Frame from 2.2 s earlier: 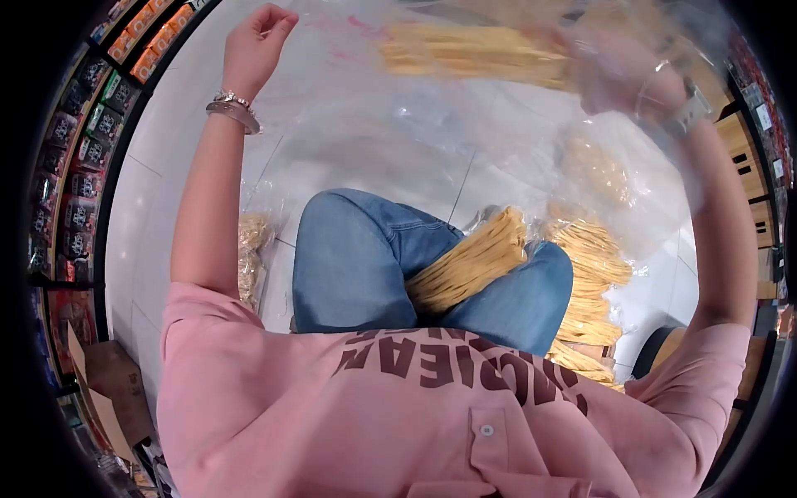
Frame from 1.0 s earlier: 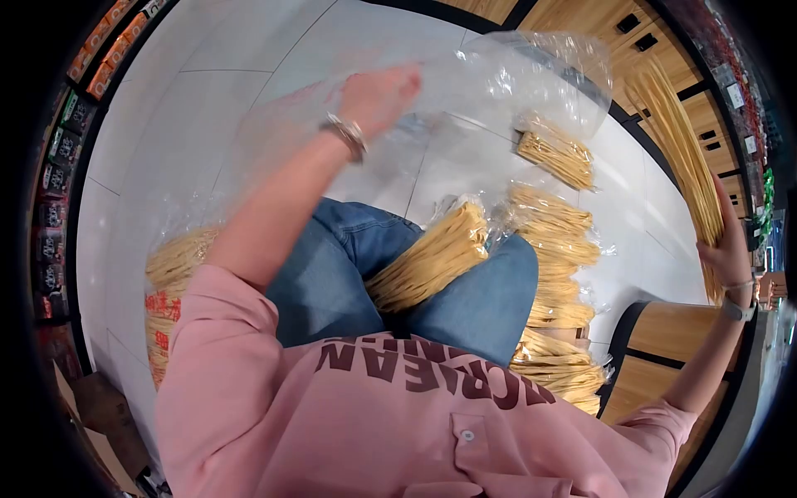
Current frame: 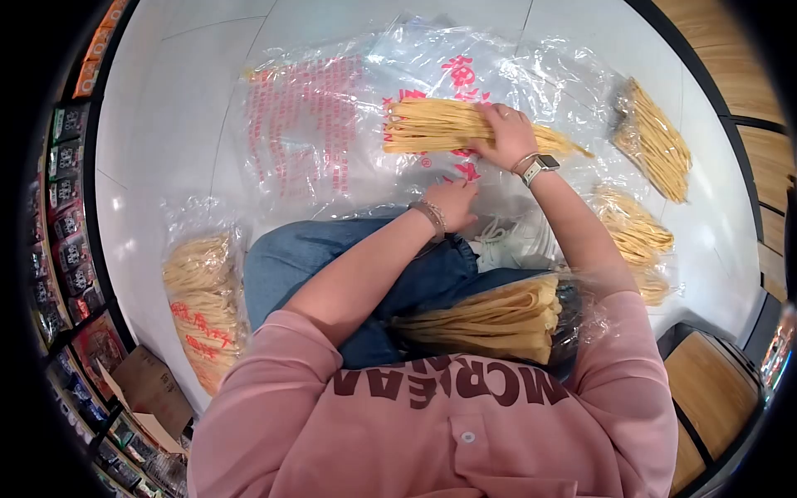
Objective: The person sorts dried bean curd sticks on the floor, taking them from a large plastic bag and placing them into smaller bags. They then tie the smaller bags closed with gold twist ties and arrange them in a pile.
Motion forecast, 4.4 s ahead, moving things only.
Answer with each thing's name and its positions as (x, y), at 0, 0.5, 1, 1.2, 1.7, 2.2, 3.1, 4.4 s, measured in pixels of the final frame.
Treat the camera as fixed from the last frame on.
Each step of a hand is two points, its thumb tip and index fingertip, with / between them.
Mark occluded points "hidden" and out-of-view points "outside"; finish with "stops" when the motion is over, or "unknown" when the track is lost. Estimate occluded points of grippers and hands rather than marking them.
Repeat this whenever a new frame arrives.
bundle of dried bean curd sticks: (467, 128) (464, 132) (466, 130) (470, 131) (446, 290) stops
small clear bag of bean curd sticks: (486, 319) (486, 319) (486, 319) (486, 319) (486, 319) (486, 319) (456, 386) (445, 384)
looped dried bean curd stick: hidden (464, 106) (489, 93) (479, 89) (601, 236) hidden outside outside
left hand: (471, 221)/(474, 197) (471, 211)/(466, 197) (385, 141)/(382, 127) (388, 139)/(387, 133) (478, 290)/(508, 194) (634, 377)/(666, 376) outside outside
right hand: (478, 137)/(482, 101) (483, 117)/(475, 105) (496, 107)/(486, 78) (499, 104)/(490, 75) (594, 208)/(598, 177) unknown

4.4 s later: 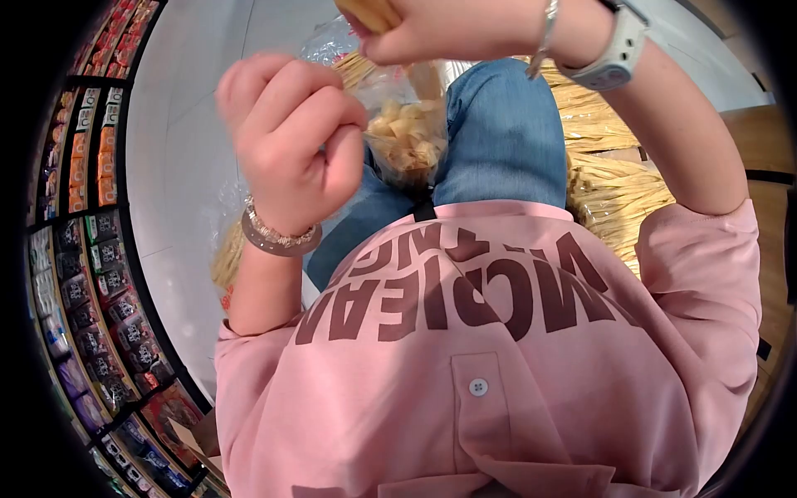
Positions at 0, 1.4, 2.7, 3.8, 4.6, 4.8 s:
small clear bag of bean curd sticks: (406, 139) hidden (458, 170) (455, 173) (412, 131) (427, 153)
looped dried bean curd stick: (392, 31) hidden (472, 153) hidden hidden hidden
left hand: (339, 123)/(345, 121) (502, 154)/(501, 148) (573, 257)/(580, 240) (573, 260)/(582, 234) (339, 41)/(341, 46) (291, 107)/(298, 115)
right hand: (390, 39)/(418, 21) (501, 113)/(489, 112) (503, 190)/(496, 172) (486, 190)/(488, 171) (417, 2)/(408, 2) (379, 36)/(372, 33)

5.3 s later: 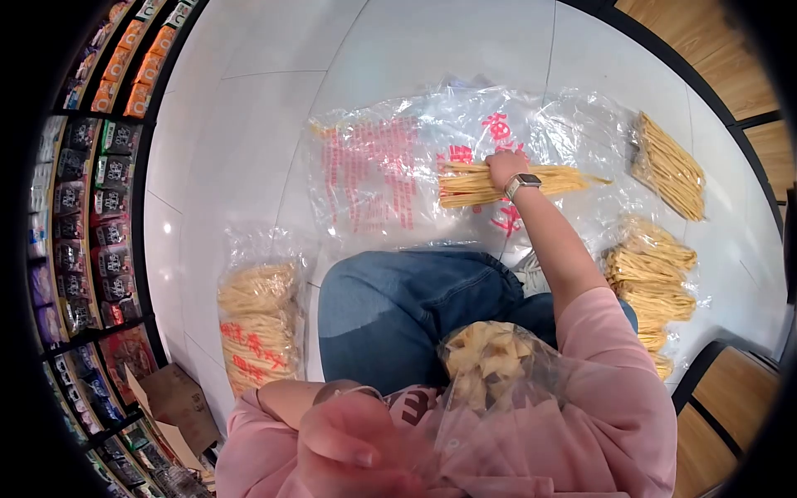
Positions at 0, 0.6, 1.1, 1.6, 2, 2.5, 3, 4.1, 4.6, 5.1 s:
small clear bag of bean curd sticks: (486, 361) (477, 399) (476, 368) outside outside outside outside outside outside outside
a few dried bean curd sticks: hidden hidden (518, 145) (752, 298) hidden hidden hidden outside outside outside
left hand: (398, 461)/(396, 459) (392, 483)/(389, 484) (381, 454)/(376, 461) outside outside outside outside outside outside outside
right hand: (494, 170)/(490, 165) (490, 177)/(488, 172) (479, 159)/(478, 156) unknown

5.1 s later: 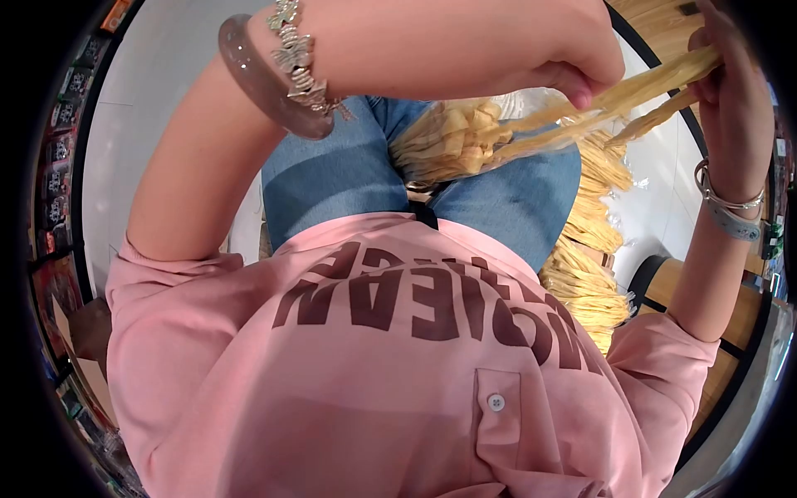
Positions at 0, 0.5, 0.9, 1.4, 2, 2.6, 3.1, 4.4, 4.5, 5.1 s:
small clear bag of bean curd sticks: (451, 139) (438, 140) (430, 143) (424, 155) (446, 177) (455, 188) (478, 169) (471, 166) (476, 167) (478, 175)
a few dried bean curd sticks: (635, 93) (622, 80) (603, 76) (628, 53) (579, 56) (589, 219) (599, 185) (543, 164) (542, 165) (715, 230)
left hand: (572, 91)/(561, 76) (555, 83)/(546, 66) (540, 72)/(536, 62) (544, 85)/(535, 78) (587, 169)/(583, 167) (564, 299)/(572, 288) (464, 158)/(469, 107) (486, 200)/(494, 139) (489, 199)/(499, 139) (471, 205)/(492, 141)

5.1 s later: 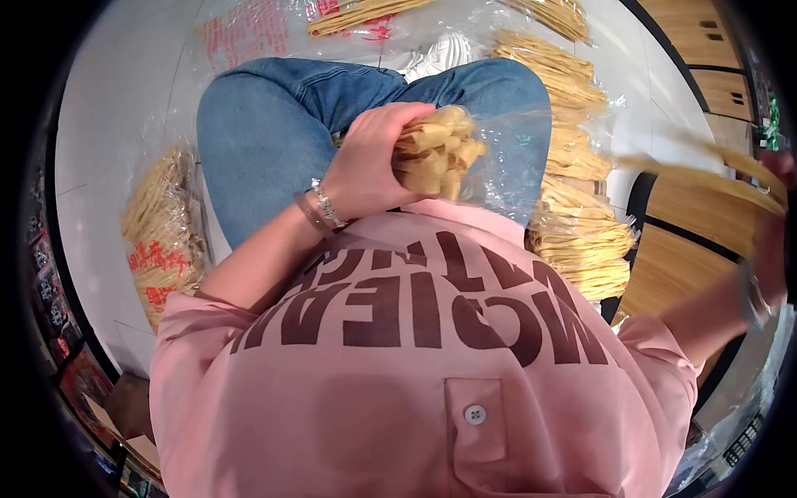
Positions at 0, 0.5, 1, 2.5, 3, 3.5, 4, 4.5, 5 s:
small clear bag of bean curd sticks: (426, 152) (420, 148) (421, 164) (416, 166) (408, 170) (398, 171) (396, 159) (376, 94) (337, 25)
a few dried bean curd sticks: (722, 177) (690, 218) (636, 198) (496, 128) (472, 136) (422, 152) (426, 140) hidden hidden
left hand: (427, 187)/(430, 110) (419, 187)/(412, 105) (426, 194)/(424, 121) (431, 197)/(420, 116) (430, 200)/(423, 122) (440, 199)/(426, 126) (433, 187)/(422, 113) (405, 125)/(385, 45) (366, 43)/outside

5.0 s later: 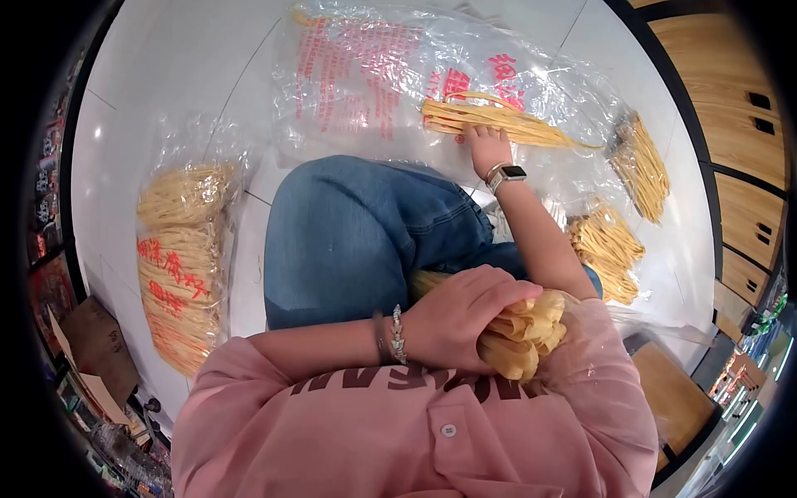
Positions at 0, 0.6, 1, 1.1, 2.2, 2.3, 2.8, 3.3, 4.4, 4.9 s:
small clear bag of bean curd sticks: (501, 324) (507, 298) (514, 330) (516, 336) (522, 444) (533, 452) (515, 440) (508, 409) (503, 398) (505, 400)
small bunch of dried bean curd sticks: hidden hidden (520, 116) (584, 121) outside outside outside (606, 497) (637, 492) (610, 493)
left hand: (510, 359)/(540, 291) (504, 339)/(534, 257) (506, 361)/(536, 286) (504, 367)/(529, 285) (500, 453)/(582, 417) (507, 462)/(598, 427) (496, 452)/(598, 412) (494, 425)/(595, 371) (499, 423)/(595, 350) (502, 423)/(594, 363)
right hand: (474, 141)/(470, 128) (464, 131)/(465, 123) (507, 114)/(512, 101) (566, 111)/(578, 98) unknown

